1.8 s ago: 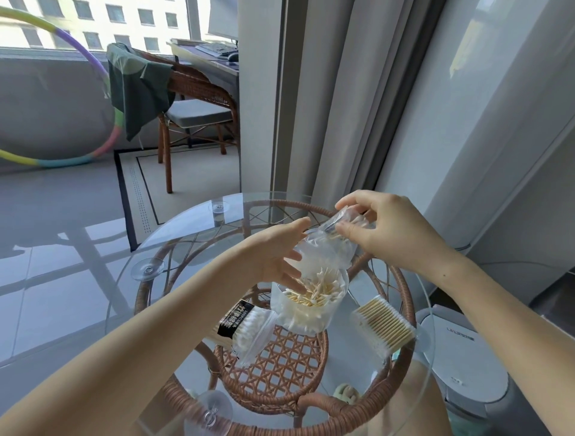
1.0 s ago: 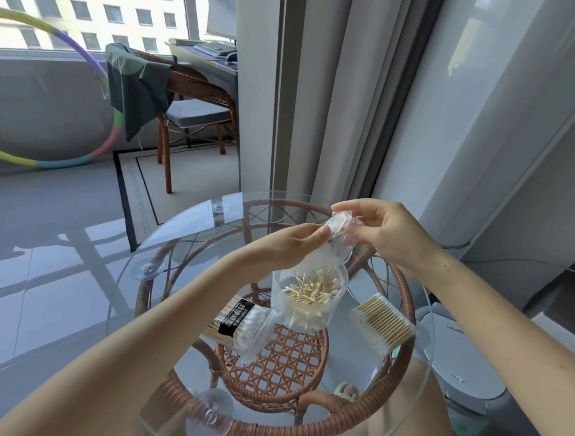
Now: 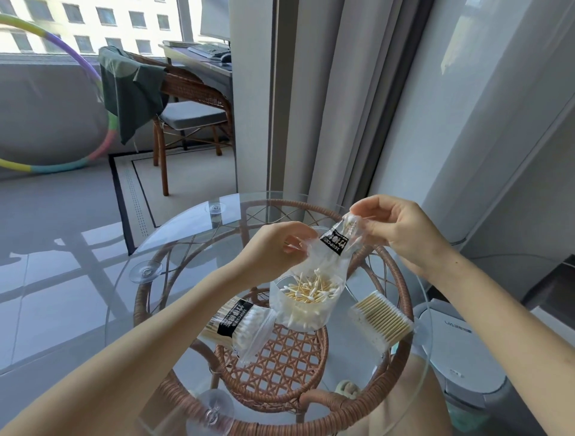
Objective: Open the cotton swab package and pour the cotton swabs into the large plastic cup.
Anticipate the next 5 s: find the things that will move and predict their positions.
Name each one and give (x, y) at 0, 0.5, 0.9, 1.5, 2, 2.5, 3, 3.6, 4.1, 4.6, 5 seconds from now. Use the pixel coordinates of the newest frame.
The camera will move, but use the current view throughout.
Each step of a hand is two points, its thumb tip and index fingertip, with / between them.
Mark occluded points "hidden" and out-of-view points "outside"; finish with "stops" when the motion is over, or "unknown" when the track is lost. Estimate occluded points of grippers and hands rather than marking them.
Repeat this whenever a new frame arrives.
clear cotton swab bag with black label: (334, 243) (329, 237) (323, 241) (320, 250) (322, 252) (315, 243) (314, 249) (321, 228) (321, 222) (324, 233) (340, 212)
left hand: (304, 250)/(317, 233) (294, 234)/(303, 223) (306, 232)/(314, 220) (328, 220)/(331, 219) (327, 227)/(335, 222) (309, 208)/(308, 211) (315, 212)/(315, 216) (305, 216)/(309, 209) (298, 238)/(300, 230) (297, 242)/(296, 237) (301, 230)/(298, 226)
right hand: (353, 220)/(349, 212) (359, 220)/(357, 200) (351, 220)/(343, 209) (343, 223)/(334, 213) (343, 223)/(333, 208) (339, 218)/(333, 202) (323, 231)/(325, 247) (340, 222)/(336, 224) (340, 215)/(332, 212) (346, 225)/(337, 223) (363, 208)/(359, 208)

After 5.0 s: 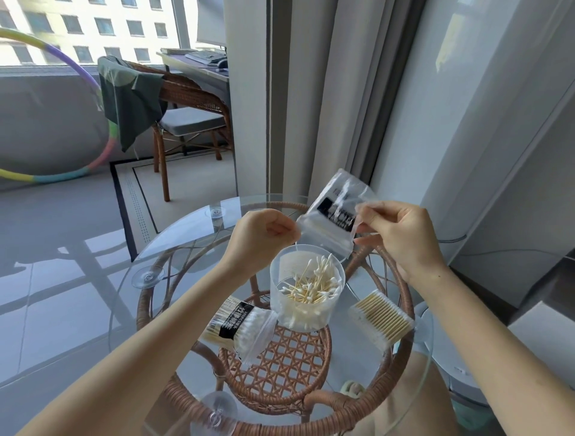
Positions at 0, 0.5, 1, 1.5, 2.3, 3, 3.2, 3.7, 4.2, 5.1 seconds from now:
clear cotton swab bag with black label: (337, 212) (376, 250) (377, 227) (351, 219) (352, 229) (332, 225) (324, 228) (324, 231) (356, 221) (378, 257)
left hand: (299, 232)/(297, 228) (291, 246)/(291, 241) (322, 233)/(320, 233) (324, 233)/(322, 230) (329, 237)/(318, 228) (330, 242)/(323, 241) (329, 242)/(325, 242) (311, 237)/(313, 248) (312, 250)/(313, 251) (305, 259)/(307, 253)
right hand: (359, 207)/(355, 208) (395, 255)/(396, 250) (388, 237)/(390, 230) (358, 233)/(359, 226) (362, 225)/(356, 229) (349, 208)/(338, 208) (338, 207)/(333, 208) (343, 206)/(335, 208) (375, 196)/(366, 196) (385, 243)/(395, 260)

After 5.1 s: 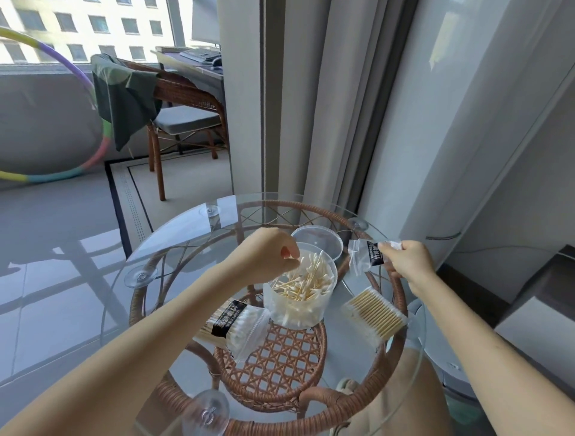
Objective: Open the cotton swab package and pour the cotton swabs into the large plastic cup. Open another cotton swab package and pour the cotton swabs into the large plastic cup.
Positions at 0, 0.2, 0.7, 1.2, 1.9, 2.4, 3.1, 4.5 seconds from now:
clear cotton swab bag with wooden sticks showing: (374, 316) (374, 316) (374, 316) (374, 316) (374, 316) (374, 316) (374, 316) (327, 278)
large clear plastic cup: (300, 288) (300, 288) (300, 288) (301, 275) (304, 257) (299, 261) (292, 277) (283, 294)
left hand: (298, 257)/(300, 251) (276, 250)/(279, 250) (280, 269)/(264, 269) (272, 252)/(272, 242) (266, 238)/(267, 238) (264, 238)/(266, 242) (261, 253)/(258, 270) (339, 277)/(341, 250)
right hand: (378, 241)/(388, 257) (378, 240)/(405, 249) (320, 248)/(322, 229) (316, 264)/(311, 249) (287, 276)/(283, 271) (290, 278)/(281, 264) (347, 287)/(343, 262) (314, 287)/(310, 266)

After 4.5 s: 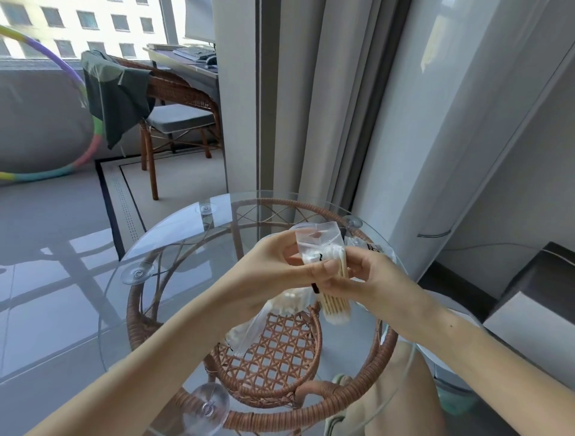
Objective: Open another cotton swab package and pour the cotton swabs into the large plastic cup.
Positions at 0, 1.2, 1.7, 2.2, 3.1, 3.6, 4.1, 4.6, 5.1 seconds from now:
clear cotton swab bag with wooden sticks showing: (326, 270) (318, 238) (297, 220) (288, 217) (281, 227) (284, 223) (327, 200) (356, 291) (347, 288)
left hand: (338, 268)/(339, 243) (306, 241)/(306, 223) (315, 231)/(314, 227) (296, 216)/(295, 199) (272, 257)/(271, 226) (288, 253)/(277, 227) stops
right hand: (313, 278)/(309, 260) (349, 220)/(336, 212) (324, 189)/(306, 198) (293, 204)/(288, 200) (292, 212)/(290, 211) (298, 208)/(296, 202) (343, 201)/(340, 202) (352, 285)/(352, 281) (333, 252)/(339, 246)

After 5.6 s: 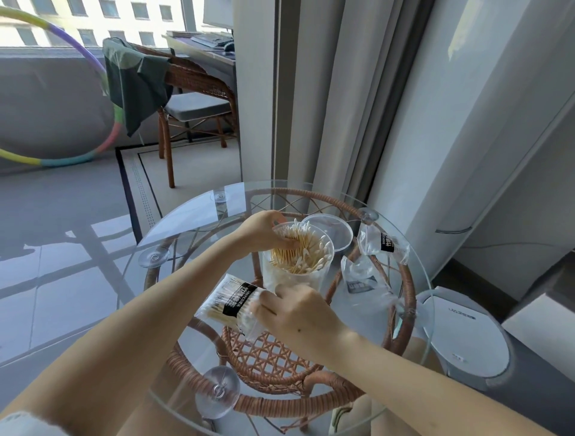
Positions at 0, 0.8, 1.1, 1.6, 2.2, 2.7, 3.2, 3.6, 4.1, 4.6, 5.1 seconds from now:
clear cotton swab bag with black label: (235, 302) (341, 229) (342, 226) (328, 192) (323, 172) (302, 231) (285, 234) (287, 232) (281, 231) (285, 236) (283, 236)
left hand: (301, 243)/(287, 221) (300, 240)/(289, 216) (303, 197)/(290, 185) (352, 222)/(336, 176) (346, 174)/(344, 179) (283, 270)/(275, 214) (292, 272)/(287, 226) (309, 255)/(298, 220) (307, 242)/(299, 214) (313, 229)/(307, 212) (293, 214)/(295, 211)
right hand: (282, 305)/(270, 311) (353, 207)/(348, 210) (354, 205)/(350, 208) (351, 157)/(342, 176) (329, 188)/(324, 169) (301, 244)/(298, 213) (279, 251)/(264, 208) (286, 201)/(289, 172) (280, 234)/(280, 210) (281, 244)/(288, 220) (279, 245)/(284, 214)

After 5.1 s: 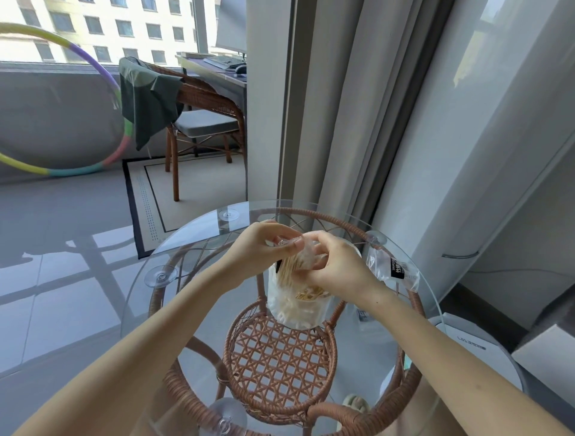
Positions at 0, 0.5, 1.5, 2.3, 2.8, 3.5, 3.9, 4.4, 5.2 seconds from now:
clear cotton swab bag with black label: (296, 263) (297, 262) (299, 262) (296, 255) (295, 253) (300, 247) (299, 249) (305, 235) (309, 218)
left hand: (306, 239)/(308, 237) (305, 244)/(300, 234) (303, 258)/(294, 251) (294, 249)/(284, 246) (304, 251)/(302, 253) (292, 240)/(297, 244) (300, 250)/(291, 250) (285, 231)/(303, 247) (310, 253)/(304, 255)
right hand: (291, 271)/(296, 238) (302, 248)/(309, 257) (291, 267)/(306, 255) (295, 263)/(304, 263) (306, 251)/(302, 261) (317, 240)/(307, 249) (286, 272)/(293, 263) (297, 240)/(308, 249) (307, 219)/(311, 231)

